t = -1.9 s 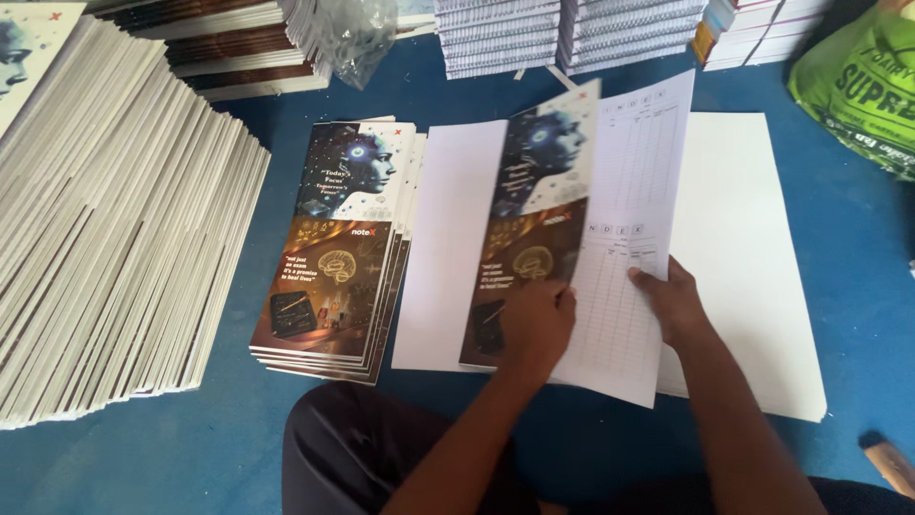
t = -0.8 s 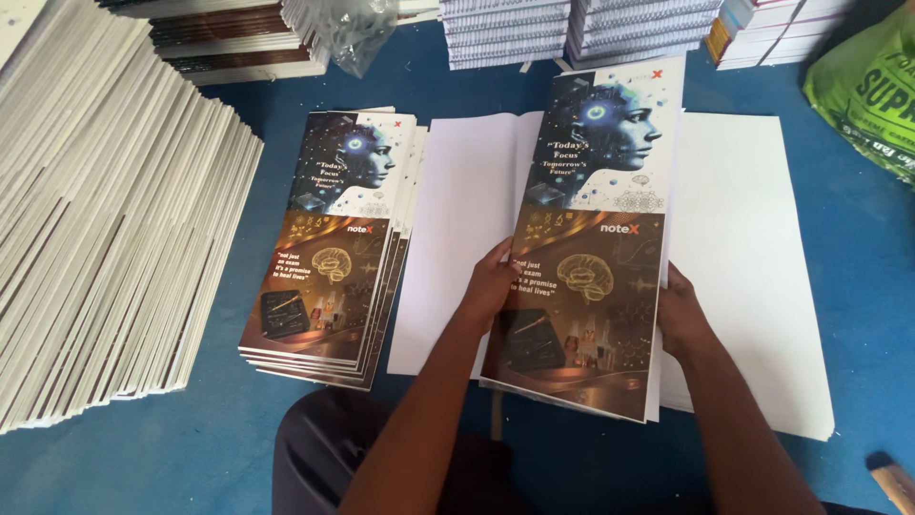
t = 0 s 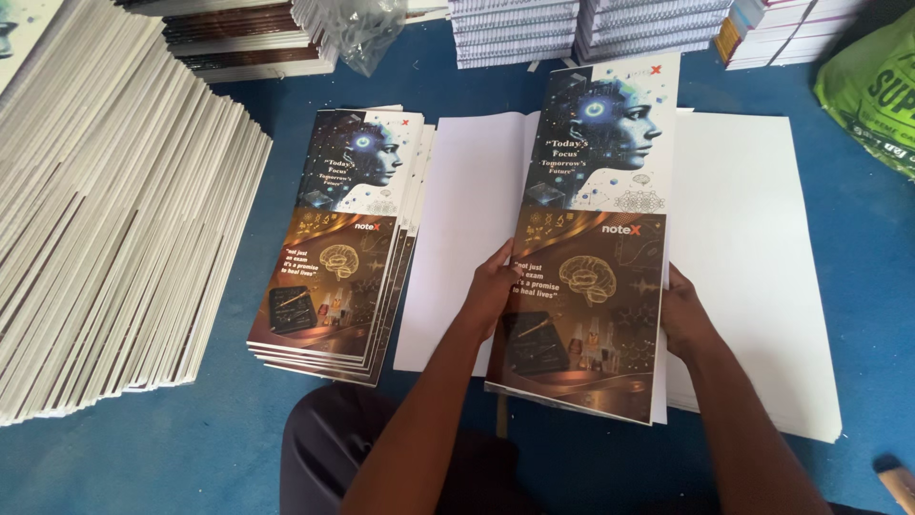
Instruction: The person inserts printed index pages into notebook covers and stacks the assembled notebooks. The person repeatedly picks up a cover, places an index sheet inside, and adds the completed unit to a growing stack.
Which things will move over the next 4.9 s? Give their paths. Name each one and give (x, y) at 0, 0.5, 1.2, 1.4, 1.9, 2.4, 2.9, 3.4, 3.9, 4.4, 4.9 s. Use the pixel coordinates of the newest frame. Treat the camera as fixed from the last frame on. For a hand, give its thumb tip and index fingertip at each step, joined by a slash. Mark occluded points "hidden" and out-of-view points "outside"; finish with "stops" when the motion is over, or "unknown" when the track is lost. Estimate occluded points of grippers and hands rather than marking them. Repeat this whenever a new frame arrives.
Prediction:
notebook with printed cover and index pages: (590, 240) (593, 241) (596, 240) (596, 241) (596, 243) (601, 239) (600, 240) (584, 254) (581, 258) (456, 221) (148, 159)
left hand: (520, 268)/(512, 242) (520, 266)/(513, 239) (522, 268)/(516, 240) (522, 268)/(516, 241) (523, 267)/(517, 237) (528, 270)/(520, 242) (536, 272)/(523, 236) (528, 284)/(518, 243) (523, 279)/(526, 249) (369, 227)/(383, 195) outside
right hand: (635, 282)/(632, 259) (639, 278)/(634, 259) (641, 282)/(636, 257) (639, 283)/(635, 259) (641, 278)/(634, 265) (640, 288)/(631, 280) (632, 286)/(623, 283) (619, 299)/(616, 284) (630, 270)/(624, 275) (496, 251)/(494, 249) (143, 176)/(163, 159)

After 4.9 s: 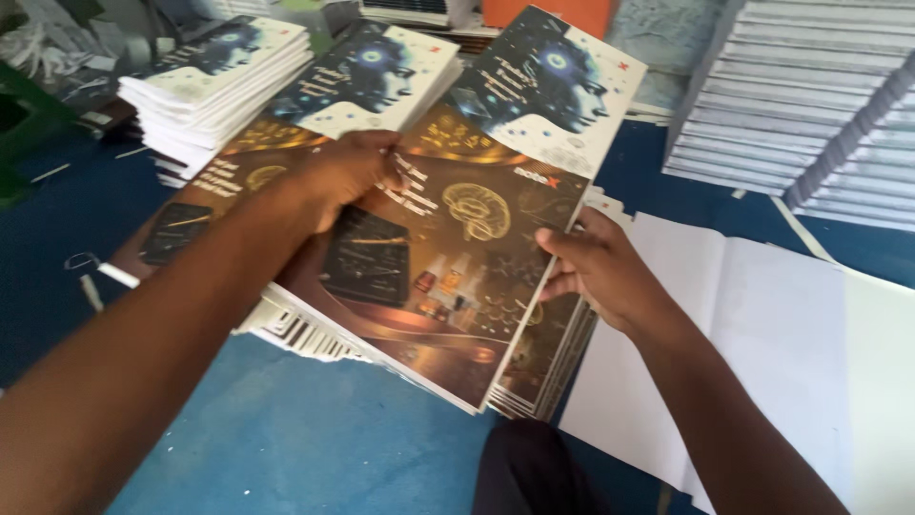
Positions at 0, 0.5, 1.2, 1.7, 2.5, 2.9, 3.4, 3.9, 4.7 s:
notebook with printed cover and index pages: (469, 200) (363, 179) (340, 173) (338, 168) (294, 147) (294, 147) (294, 147) (294, 147) hidden
bundle of white index sheets: (722, 365) (722, 365) (722, 365) (722, 365) (722, 365) (722, 365) (750, 365) (745, 362) (797, 378)
left hand: (403, 181)/(407, 145) (284, 170)/(301, 147) (253, 177)/(268, 144) (253, 179)/(267, 147) (512, 187)/(516, 171) (609, 318)/(612, 301) (635, 396)/(599, 364) (629, 403)/(588, 368) (791, 422)/(781, 393)
right hand: (545, 234)/(539, 219) (399, 199)/(409, 185) (352, 196)/(375, 193) (344, 201)/(379, 156) (641, 287)/(650, 271) (729, 388)/(742, 374) (809, 486)/(837, 464) (813, 482)/(854, 463) (807, 479)/(841, 462)

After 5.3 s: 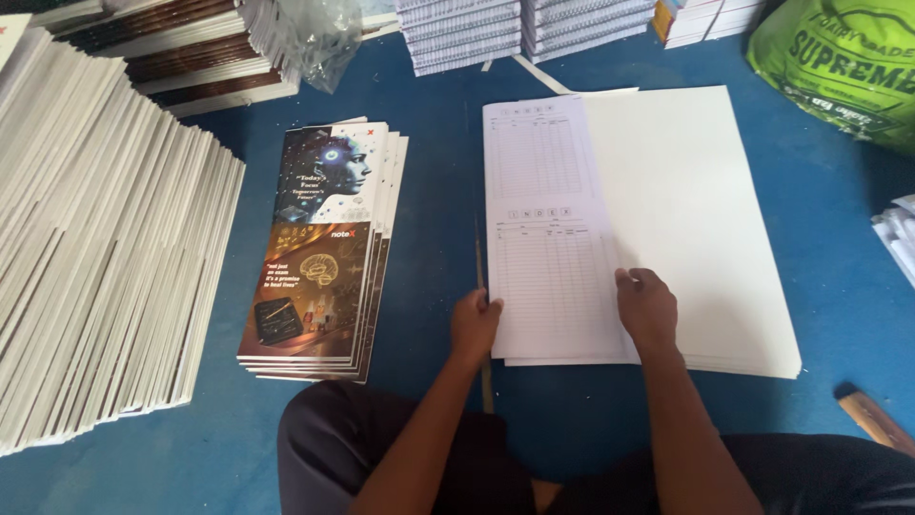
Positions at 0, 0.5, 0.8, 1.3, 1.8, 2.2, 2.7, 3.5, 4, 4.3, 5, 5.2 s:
bundle of white index sheets: (549, 226) (545, 223) (549, 226) (550, 224) (551, 226) (570, 221) (651, 200) (666, 198) (722, 195) (749, 207) (742, 220) (742, 220)
stack of large white cover sheets: (672, 232) (672, 232) (672, 232) (672, 232) (672, 232) (672, 232) (592, 234) (590, 237) (553, 237) (548, 237) (540, 239) (540, 238)
left hand: (502, 298)/(491, 302) (507, 315)/(490, 294) (509, 316)/(492, 287) (511, 291)/(497, 290) (506, 298)/(504, 293) (526, 299)/(517, 302) (529, 284)/(497, 289) (519, 273)/(513, 273) (457, 295)/(451, 296) (449, 299)/(443, 297) stops
right hand: (617, 273)/(630, 276) (593, 301)/(621, 278) (592, 308)/(617, 275) (589, 312)/(615, 273) (597, 284)/(610, 298) (627, 288)/(641, 271) (723, 255)/(721, 239) (745, 252)/(744, 240) (796, 257)/(810, 252) (831, 275)/(846, 272) (689, 283)/(712, 271) (663, 309)/(695, 296)

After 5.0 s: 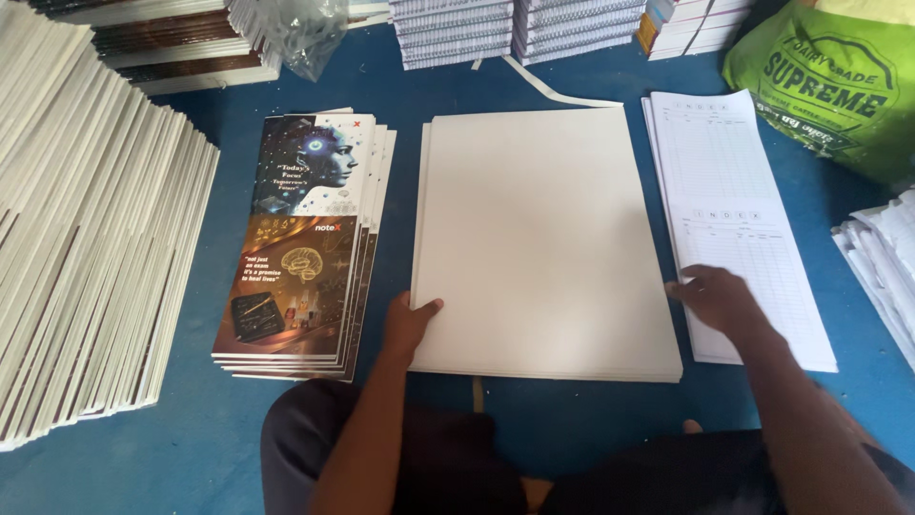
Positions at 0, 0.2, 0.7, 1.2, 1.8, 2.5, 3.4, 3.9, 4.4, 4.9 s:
brown wooden folding block: (833, 406) (833, 406) (833, 406) (819, 407) (875, 391) (748, 306) (758, 304) stops
left hand: (441, 302)/(434, 299) (440, 302)/(430, 298) (438, 299)/(428, 297) (439, 300)/(429, 297) (441, 301)/(432, 300) (438, 303)/(415, 293) (444, 304)/(414, 286) (444, 303)/(414, 285) (437, 297)/(418, 284) (425, 289)/(418, 289)
right hand: (674, 288)/(694, 276) (649, 312)/(678, 300) (777, 315)/(798, 307) (816, 421)/(833, 411) (849, 345)/(868, 354) (734, 281)/(751, 260) (578, 284)/(621, 273) (638, 291)/(667, 302) (648, 289)/(677, 278) (664, 272)/(678, 262)

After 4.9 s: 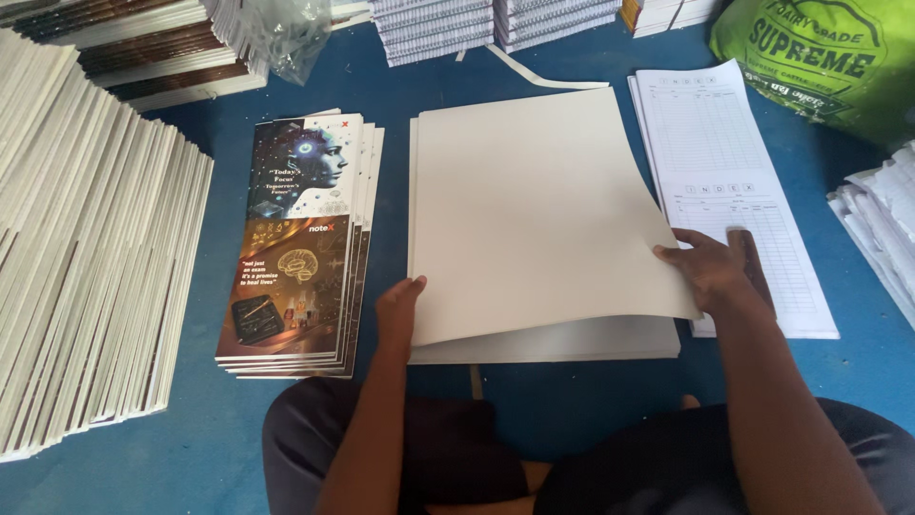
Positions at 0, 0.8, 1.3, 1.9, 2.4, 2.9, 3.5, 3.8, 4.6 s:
cover sheet, printed outside and white inside: (540, 215) (533, 221) (544, 207) (603, 181) (562, 176) (528, 226) (549, 228) (549, 221) (530, 201)
left hand: (422, 283)/(415, 284) (419, 282)/(410, 281) (423, 253)/(423, 239) (610, 107)/(612, 40) (481, 176)/(475, 135) (418, 287)/(407, 266) (439, 291)/(429, 266) (450, 293)/(440, 266) (459, 292)/(452, 264)
right hand: (655, 249)/(670, 238) (650, 255)/(663, 243) (667, 247)/(670, 230) (654, 257)/(665, 272) (650, 254)/(673, 258) (637, 272)/(661, 262) (648, 234)/(657, 232) (630, 214)/(642, 217) (530, 255)/(520, 208)

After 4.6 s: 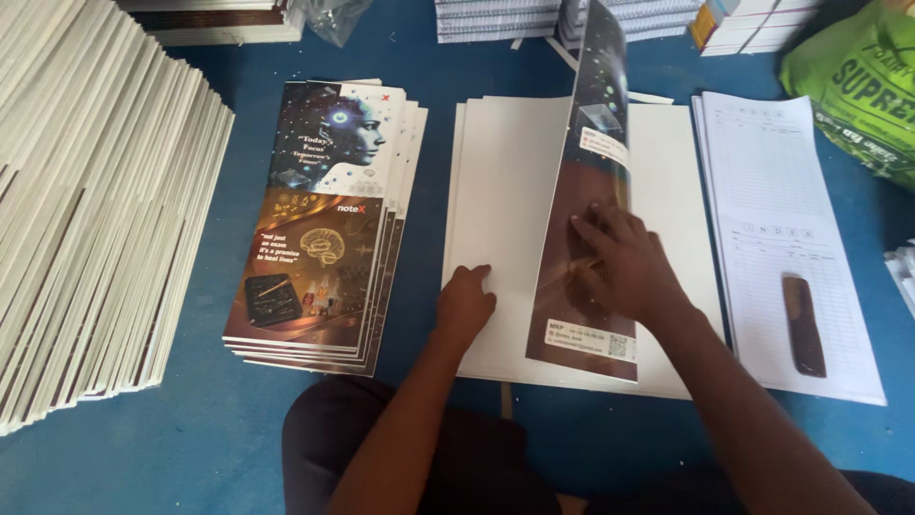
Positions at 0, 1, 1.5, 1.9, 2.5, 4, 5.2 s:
cover sheet, printed outside and white inside: (586, 215) (558, 221) (556, 227) (554, 230) (555, 229) (554, 236) (553, 236)
left hand: (489, 297)/(485, 266) (519, 261)/(499, 273) (517, 264)/(484, 251) (511, 263)/(480, 251) (512, 266)/(488, 251) (505, 267)/(482, 249) (528, 272)/(517, 238)
right hand: (579, 272)/(576, 220) (562, 237)/(578, 189) (559, 236)/(582, 192) (552, 240)/(574, 196) (569, 231)/(578, 197) (569, 242)/(579, 207) (562, 247)/(572, 213)

